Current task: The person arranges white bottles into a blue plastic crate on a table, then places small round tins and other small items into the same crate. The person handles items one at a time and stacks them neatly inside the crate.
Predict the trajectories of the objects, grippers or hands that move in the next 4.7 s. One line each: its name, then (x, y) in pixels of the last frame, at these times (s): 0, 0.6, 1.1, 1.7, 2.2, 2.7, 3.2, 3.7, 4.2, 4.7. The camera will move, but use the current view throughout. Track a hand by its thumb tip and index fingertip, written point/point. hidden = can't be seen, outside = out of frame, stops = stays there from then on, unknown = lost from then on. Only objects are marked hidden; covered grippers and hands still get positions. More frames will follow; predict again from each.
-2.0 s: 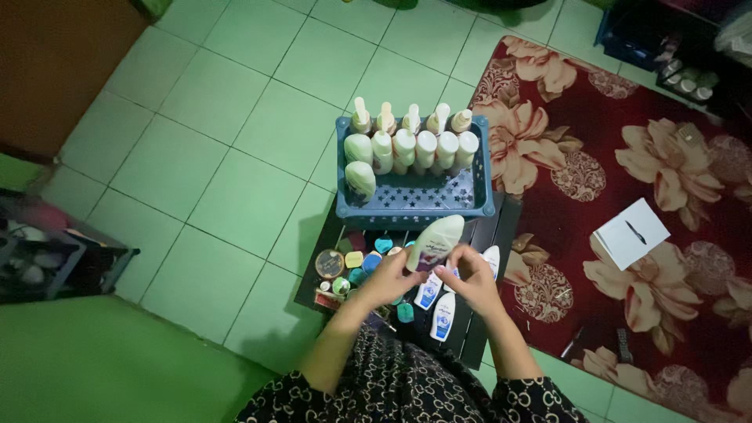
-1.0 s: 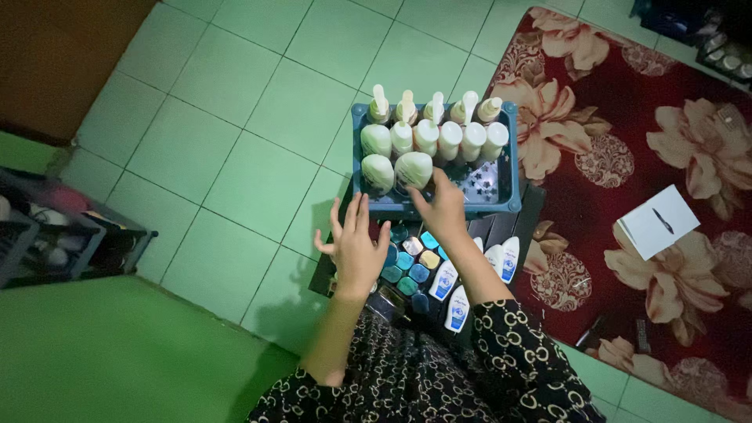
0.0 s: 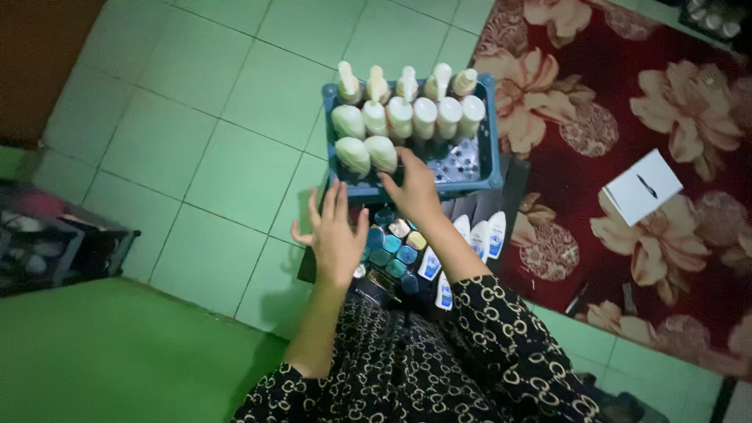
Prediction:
white shampoo bottle with blue label: (381, 154) (383, 155) (401, 155) stops
white shampoo bottle with blue label: (444, 291) (444, 291) (444, 291) (465, 274) (466, 280) (522, 258) (517, 183) (447, 156) (433, 156) (429, 157)
left hand: (364, 212)/(342, 184) (368, 215)/(344, 186) (421, 224)/(397, 190) (459, 252)/(449, 215) (452, 252)/(444, 214) (397, 222)/(370, 209) (381, 201)/(351, 167) (385, 208)/(355, 174) stops
right hand: (381, 175)/(390, 151) (382, 177)/(396, 149) (488, 203)/(504, 189) (442, 277)/(438, 271) (444, 269)/(442, 270) (510, 264)/(516, 267) (492, 199)/(531, 187) (439, 173)/(457, 148) (428, 174)/(444, 148) (425, 179)/(440, 156)

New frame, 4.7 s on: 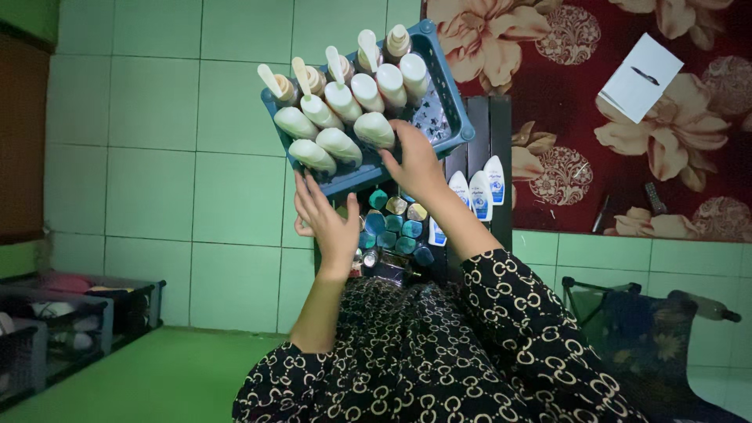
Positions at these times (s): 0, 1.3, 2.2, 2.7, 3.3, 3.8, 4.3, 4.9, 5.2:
white shampoo bottle with blue label: (374, 130) (362, 130) (359, 134) (359, 134) (344, 132) stops
white shampoo bottle with blue label: (481, 195) (481, 195) (481, 195) (481, 195) (481, 195) (478, 188) (481, 188) (474, 177) (450, 188)
left hand: (353, 197)/(308, 174) (354, 198)/(309, 174) (354, 197)/(309, 174) (358, 199)/(308, 175) (430, 211)/(400, 177) (434, 223)/(406, 190) (432, 227)/(401, 194) (444, 215)/(431, 188) (443, 222)/(431, 202)
right hand: (381, 154)/(387, 125) (371, 153)/(375, 126) (369, 156)/(373, 129) (371, 160)/(376, 127) (494, 169)/(498, 161) (468, 203)/(470, 194) (473, 198)/(470, 194) (473, 201)/(484, 199) (458, 217)/(463, 184)

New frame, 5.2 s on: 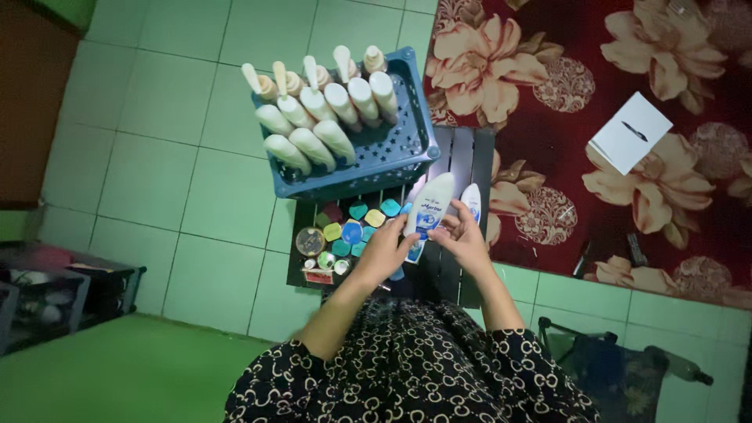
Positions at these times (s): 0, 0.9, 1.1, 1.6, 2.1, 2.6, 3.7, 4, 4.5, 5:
white shampoo bottle with blue label: (429, 206) (365, 136) (361, 137) (356, 140) (353, 141) (354, 143) stops
left hand: (419, 236)/(410, 217) (360, 222)/(320, 191) (359, 225)/(320, 193) (358, 226)/(319, 194) (358, 226)/(320, 195) (350, 223)/(309, 194) (340, 224)/(297, 193) (334, 218)/(291, 193) stops
right hand: (435, 235)/(443, 204) (370, 156)/(378, 133) (365, 158)/(372, 136) (360, 160)/(366, 139) (355, 160)/(362, 140) (363, 187)/(361, 170) (326, 192)/(332, 188) (357, 191)/(359, 180) (361, 169)/(371, 144) (364, 165)/(370, 148)

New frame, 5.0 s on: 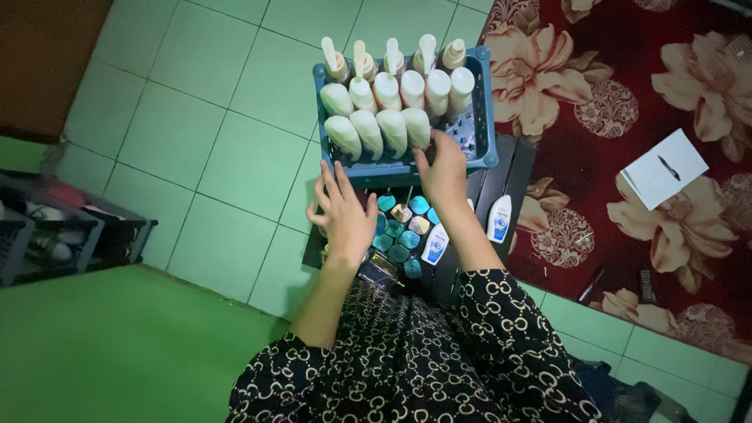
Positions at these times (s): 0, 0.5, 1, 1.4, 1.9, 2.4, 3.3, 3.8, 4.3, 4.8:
white shampoo bottle with blue label: (461, 221) (461, 221) (461, 221) (479, 209) (472, 216) (491, 199) (469, 118) (445, 118) stops
left hand: (373, 198)/(335, 164) (403, 206)/(374, 165) (417, 219)/(399, 177) (403, 234)/(380, 195) (400, 232)/(377, 192) (459, 233)/(454, 208) (412, 202)/(385, 163) (405, 202)/(383, 163) stops
right hand: (415, 152)/(425, 136) (500, 171)/(506, 162) (463, 242)/(464, 237) (455, 209)/(452, 209) (454, 215)/(452, 216) (483, 225)/(498, 219) (458, 137)/(478, 115) (439, 135)/(452, 116) (435, 135)/(449, 113) (433, 138)/(449, 112)

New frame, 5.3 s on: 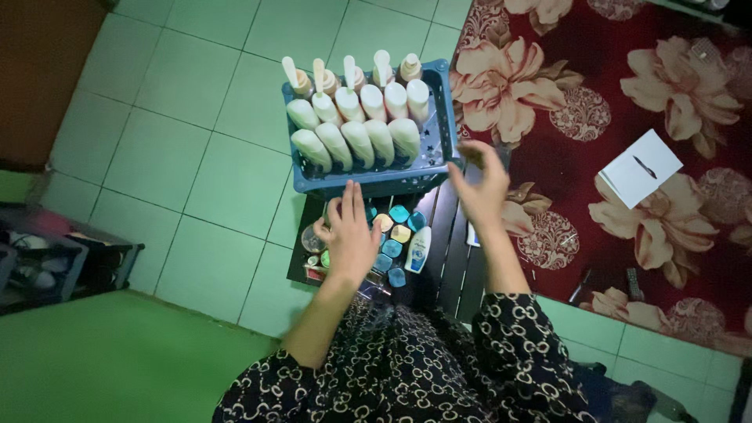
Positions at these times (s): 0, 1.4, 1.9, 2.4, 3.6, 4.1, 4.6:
white shampoo bottle with blue label: (472, 235) (469, 231) (535, 146) (461, 130) (430, 137) stops
right hand: (451, 168)/(466, 149) (453, 229)/(451, 223) (505, 167)/(529, 143) (446, 148)/(471, 128) (426, 160)/(443, 140) (424, 160)/(441, 144) (423, 162)/(440, 147)

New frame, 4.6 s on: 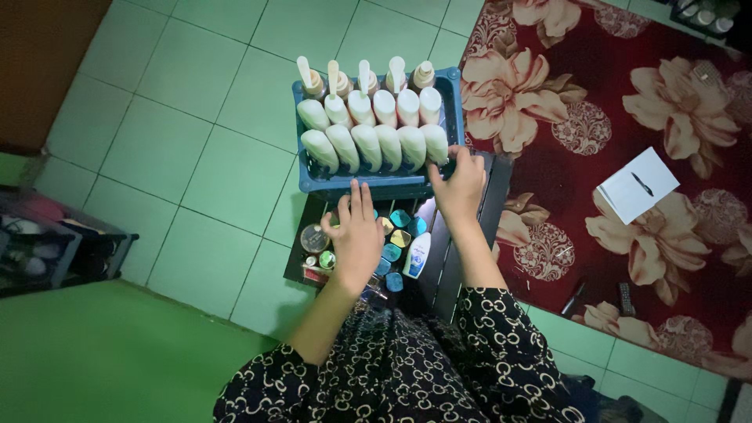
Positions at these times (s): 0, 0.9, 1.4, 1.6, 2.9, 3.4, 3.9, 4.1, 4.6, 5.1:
white shampoo bottle with blue label: (417, 255) (417, 255) (426, 252) (424, 252) (485, 224) (458, 226) (532, 160) (503, 125) (474, 128) (466, 133)
left hand: (379, 221)/(360, 185) (372, 232)/(350, 194) (356, 247)/(332, 210) (358, 244)/(334, 208) (423, 238)/(417, 221) (439, 251)/(436, 231) (411, 228)/(383, 189) (404, 228)/(374, 189) (398, 226)/(373, 187) (395, 226)/(373, 187)
right hand: (430, 167)/(448, 152) (424, 244)/(434, 237) (411, 243)/(407, 248) (411, 243)/(406, 252) (496, 227)/(479, 227) (471, 230)/(474, 233) (526, 170)/(550, 155) (499, 132)/(525, 117) (469, 141)/(490, 120) (458, 146)/(475, 125)

